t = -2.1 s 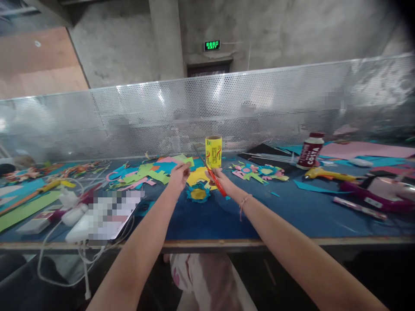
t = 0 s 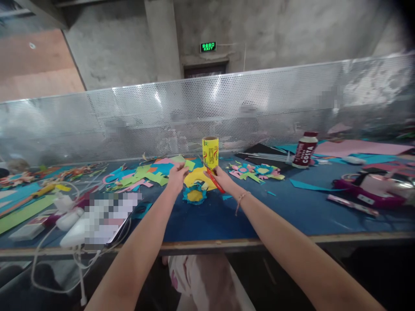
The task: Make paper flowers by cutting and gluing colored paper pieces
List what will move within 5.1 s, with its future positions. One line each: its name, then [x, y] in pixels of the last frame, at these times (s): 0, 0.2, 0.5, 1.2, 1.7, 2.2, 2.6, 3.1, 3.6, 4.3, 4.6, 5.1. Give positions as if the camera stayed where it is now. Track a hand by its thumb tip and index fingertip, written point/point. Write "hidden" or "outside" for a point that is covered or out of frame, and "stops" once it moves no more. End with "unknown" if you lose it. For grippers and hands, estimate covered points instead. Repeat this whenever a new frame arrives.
red and yellow scissors: hidden [213, 179] [212, 179] [208, 179] [207, 178] [206, 177] [205, 177] [205, 177] [206, 177] [213, 179] [213, 180] [215, 187]
small green paper piece: [187, 165] [187, 165] [187, 165] [185, 164] [185, 164] [185, 164] [185, 163] [185, 164] [184, 164] [186, 165] [189, 167] [201, 170]
left hand: [190, 167]/[187, 164] [190, 167]/[188, 164] [189, 166]/[186, 163] [187, 163]/[184, 162] [188, 163]/[185, 162] [189, 163]/[185, 163] [188, 163]/[185, 162] [188, 162]/[185, 162] [187, 162]/[184, 162] [189, 164]/[185, 163] [189, 166]/[186, 165] [201, 173]/[197, 169]

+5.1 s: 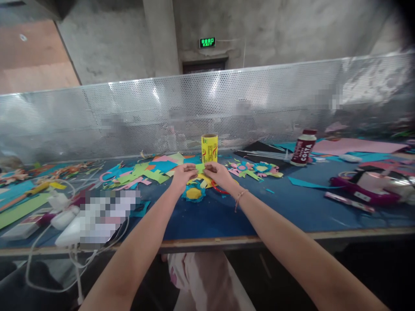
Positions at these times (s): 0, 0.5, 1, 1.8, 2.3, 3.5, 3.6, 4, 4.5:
left hand: [200, 170]/[195, 167] [200, 171]/[198, 170] [202, 171]/[198, 169] [202, 174]/[199, 170] [203, 173]/[198, 170] [201, 171]/[199, 172] [201, 171]/[199, 172] [200, 175]/[203, 173] [205, 175]/[205, 176]

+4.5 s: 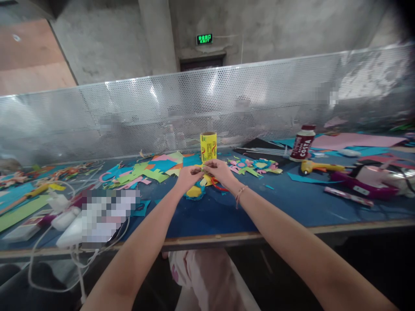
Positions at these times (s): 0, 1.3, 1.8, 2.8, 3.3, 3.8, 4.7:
left hand: [205, 173]/[204, 174] [197, 170]/[200, 167] [196, 169]/[199, 166] [200, 166]/[201, 166] [203, 167]/[202, 168] [196, 162]/[195, 166] [201, 167]/[199, 169]
right hand: [202, 167]/[204, 166] [206, 169]/[198, 169] [207, 170]/[197, 169] [206, 171]/[198, 171] [202, 168]/[208, 174] stops

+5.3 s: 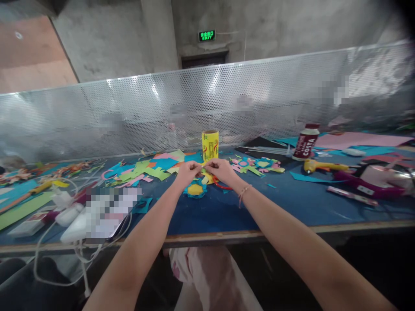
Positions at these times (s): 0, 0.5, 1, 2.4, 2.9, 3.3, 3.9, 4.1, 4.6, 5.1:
right hand: [205, 167]/[206, 170] [205, 166]/[204, 162] [205, 168]/[202, 164] [206, 164]/[206, 159] [206, 163]/[206, 161] [207, 163]/[208, 163] [205, 164]/[208, 168] [205, 163]/[206, 167] stops

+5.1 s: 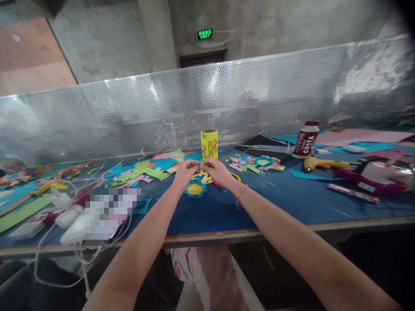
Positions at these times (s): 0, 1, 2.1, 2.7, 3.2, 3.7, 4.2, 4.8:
right hand: [202, 166]/[203, 169] [203, 165]/[204, 164] [203, 163]/[203, 166] [203, 166]/[208, 173] [204, 165]/[208, 169] [204, 164]/[208, 170] [205, 164]/[209, 170] [207, 164]/[212, 170]

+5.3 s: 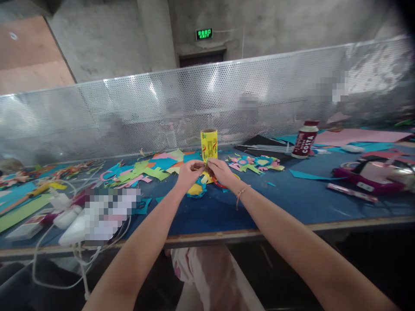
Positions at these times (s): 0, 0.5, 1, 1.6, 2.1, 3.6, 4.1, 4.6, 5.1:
small green paper piece: [206, 165] [206, 165] [204, 165] [204, 167] [204, 167] [219, 184] [218, 181] [223, 188] [247, 184]
yellow hot glue gun: hidden hidden [316, 164] [316, 164] [316, 164] hidden hidden [336, 120] [297, 160]
left hand: [205, 168]/[205, 165] [206, 167]/[205, 165] [203, 169]/[204, 166] [205, 167]/[202, 166] [206, 170]/[203, 168] [221, 180]/[217, 181] [219, 179]/[219, 178] [223, 187]/[222, 186] [247, 186]/[244, 184]

